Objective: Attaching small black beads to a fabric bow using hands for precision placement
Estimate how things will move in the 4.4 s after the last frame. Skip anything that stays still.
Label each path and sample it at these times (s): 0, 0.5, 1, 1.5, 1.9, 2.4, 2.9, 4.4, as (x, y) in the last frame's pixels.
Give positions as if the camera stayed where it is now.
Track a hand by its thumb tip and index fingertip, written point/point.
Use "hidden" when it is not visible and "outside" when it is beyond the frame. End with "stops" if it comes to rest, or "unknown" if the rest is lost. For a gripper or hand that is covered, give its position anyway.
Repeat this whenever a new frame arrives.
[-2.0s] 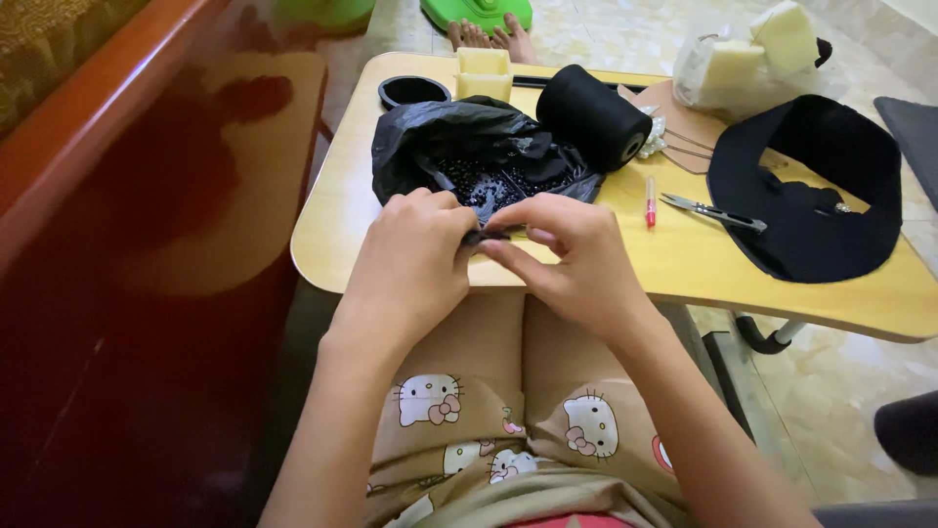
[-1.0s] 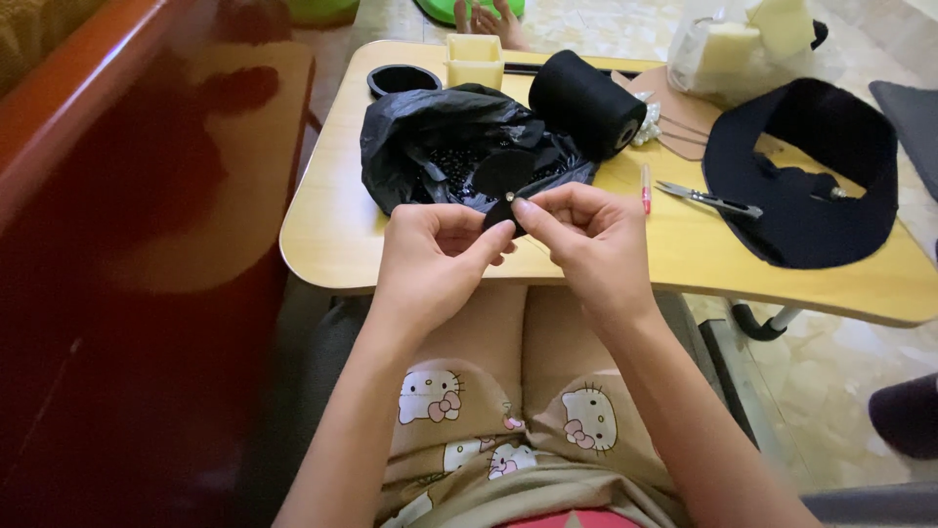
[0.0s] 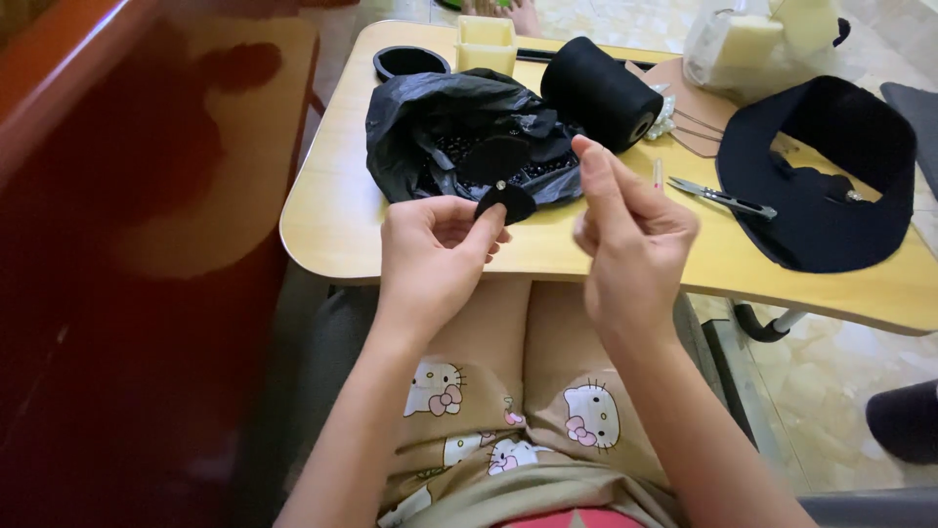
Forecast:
black fabric bow: (501, 183) (493, 178) (480, 175) (483, 183) (486, 188) (492, 185) (484, 181) (413, 167)
threaded sewing needle: (576, 139) (562, 197) (551, 204) (549, 207) (552, 208) (557, 202) (549, 207) hidden
left hand: (501, 215)/(501, 223) (493, 210)/(493, 220) (481, 209)/(484, 219) (483, 215)/(483, 225) (485, 215)/(482, 220) (487, 220)/(475, 217) (482, 214)/(469, 215) (401, 191)/(405, 186)
right hand: (594, 155)/(580, 135) (579, 179)/(575, 200) (563, 190)/(563, 209) (561, 198)/(555, 219) (562, 204)/(557, 223) (569, 198)/(562, 216) (561, 205)/(555, 219) (597, 193)/(593, 173)

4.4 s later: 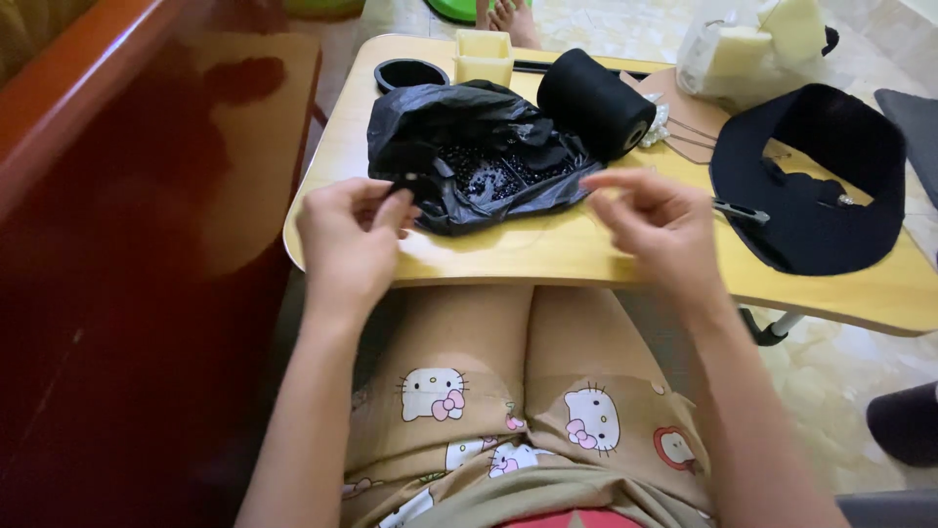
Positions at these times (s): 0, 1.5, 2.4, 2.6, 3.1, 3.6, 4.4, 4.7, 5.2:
black fabric bow: (412, 176) (362, 126) (377, 177) stops
threaded sewing needle: hidden (548, 163) (520, 141) (519, 145) (514, 156) (516, 163) (544, 140) (521, 148) (506, 156)
left hand: (401, 199)/(404, 195) (361, 147)/(367, 122) (470, 189)/(470, 182) (481, 197)/(475, 178) (444, 175)/(448, 171) (464, 173)/(461, 174) (503, 121)/(494, 126) (508, 141)/(493, 136) (494, 150)/(482, 150)
right hand: (592, 200)/(588, 181) (565, 173)/(554, 172) (533, 154)/(528, 149) (531, 158)/(526, 153) (528, 165)/(522, 162) (530, 176)/(524, 174) (556, 151)/(550, 146) (525, 164)/(515, 152) (512, 177)/(503, 160)

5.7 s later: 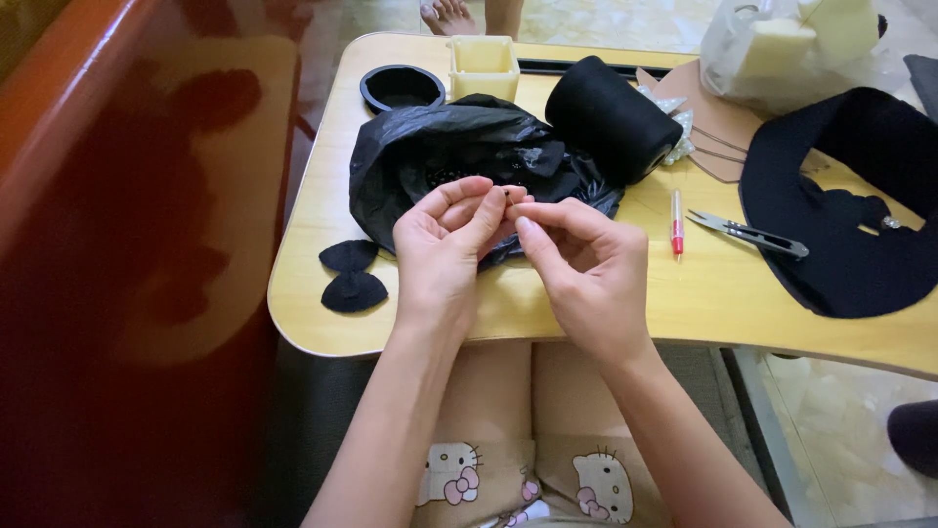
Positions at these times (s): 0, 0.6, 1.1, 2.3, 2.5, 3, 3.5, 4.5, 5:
threaded sewing needle: (510, 202) (549, 193) (566, 182) (505, 204) (507, 202) (511, 201) (523, 195) (541, 185) (552, 181)
left hand: (498, 191)/(487, 184) (480, 191)/(471, 179) (495, 202)/(485, 199) (493, 178)/(499, 168) (491, 181)/(503, 170) (494, 186)/(508, 177) (480, 223)/(479, 215) (500, 236)/(485, 205) (521, 174)/(502, 165)
right hand: (517, 224)/(510, 209) (548, 203)/(551, 186) (569, 203)/(569, 199) (513, 227)/(509, 219) (516, 222)/(511, 218) (519, 220)/(514, 214) (574, 197)/(570, 180) (546, 202)/(542, 194) (555, 199)/(551, 192)

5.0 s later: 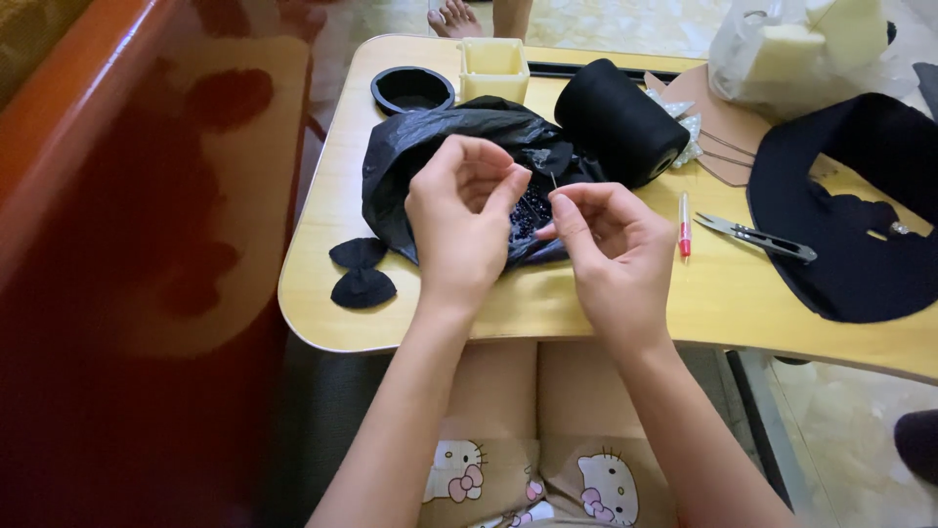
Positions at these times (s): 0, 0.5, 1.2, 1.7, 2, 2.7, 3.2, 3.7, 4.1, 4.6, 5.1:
threaded sewing needle: (554, 182) (521, 194) (520, 197) (525, 201) (531, 193) (579, 173) (576, 179) (580, 179) (573, 186) (569, 250) (542, 298)
left hand: (523, 175)/(505, 166) (508, 181)/(492, 165) (506, 182)/(494, 163) (516, 191)/(503, 164) (525, 194)/(510, 167) (476, 199)/(476, 197) (513, 216)/(505, 214) (505, 220)/(491, 191) (497, 167)/(490, 156) (507, 216)/(504, 192) (496, 262)/(510, 241)
right hand: (557, 200)/(553, 193) (527, 208)/(525, 202) (524, 212)/(523, 202) (528, 214)/(527, 202) (534, 210)/(542, 197) (584, 198)/(586, 187) (578, 203)/(580, 192) (581, 204)/(582, 195) (579, 209)/(576, 195) (583, 266)/(584, 241) (549, 304)/(550, 283)

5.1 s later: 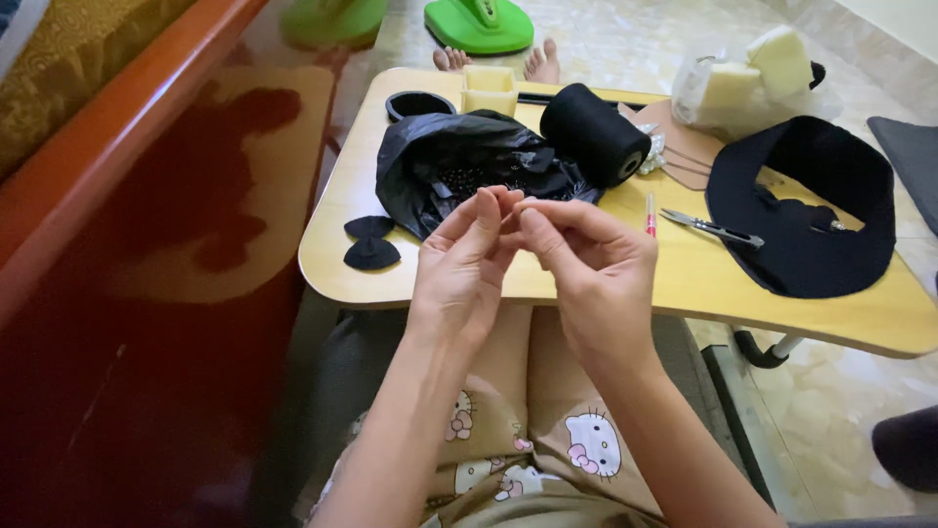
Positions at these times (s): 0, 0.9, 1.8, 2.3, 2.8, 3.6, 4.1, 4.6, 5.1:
black fabric bow: (371, 242) (371, 242) (371, 242) (371, 242) (444, 250) (450, 275) (472, 270) (509, 256) (493, 230)
left hand: (484, 199)/(496, 191) (485, 198)/(506, 194) (545, 227)/(543, 222) (482, 235)/(483, 242) (431, 221)/(437, 228) (463, 234)/(459, 240) (484, 231)/(483, 239) (534, 275)/(509, 227) (497, 238)/(500, 226)
right hand: (521, 210)/(521, 195) (510, 227)/(513, 213) (542, 220)/(535, 206) (659, 179)/(635, 198) (806, 162)/(780, 172) (520, 199)/(510, 177) (496, 220)/(493, 250) (534, 202)/(529, 232) (530, 217)/(522, 228)

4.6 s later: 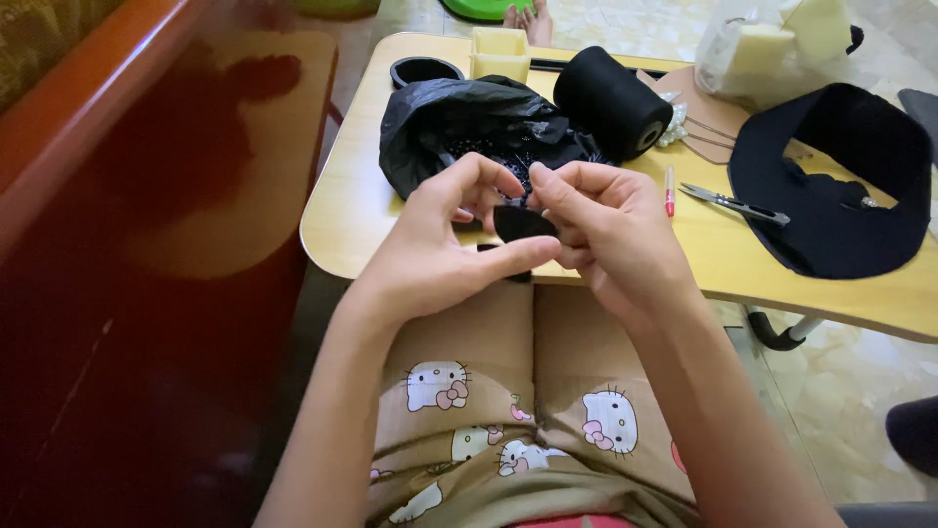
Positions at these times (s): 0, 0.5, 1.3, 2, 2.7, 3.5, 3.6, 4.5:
black fabric bow: (517, 235) (501, 206) (535, 185) (517, 188) (525, 188) (520, 180) stops
left hand: (546, 252)/(520, 201) (507, 213)/(510, 199) (476, 165)/(491, 189) (501, 215)/(507, 222) (504, 209)/(513, 205) (503, 206)/(514, 217) (505, 204)/(516, 215) (516, 197)/(524, 208)
right hand: (547, 174)/(541, 206) (543, 190)/(534, 202) (542, 204)/(553, 194) (540, 230)/(527, 210) (535, 212)/(537, 214) (550, 206)/(541, 200) (553, 209)/(544, 203) (545, 213)/(537, 204)

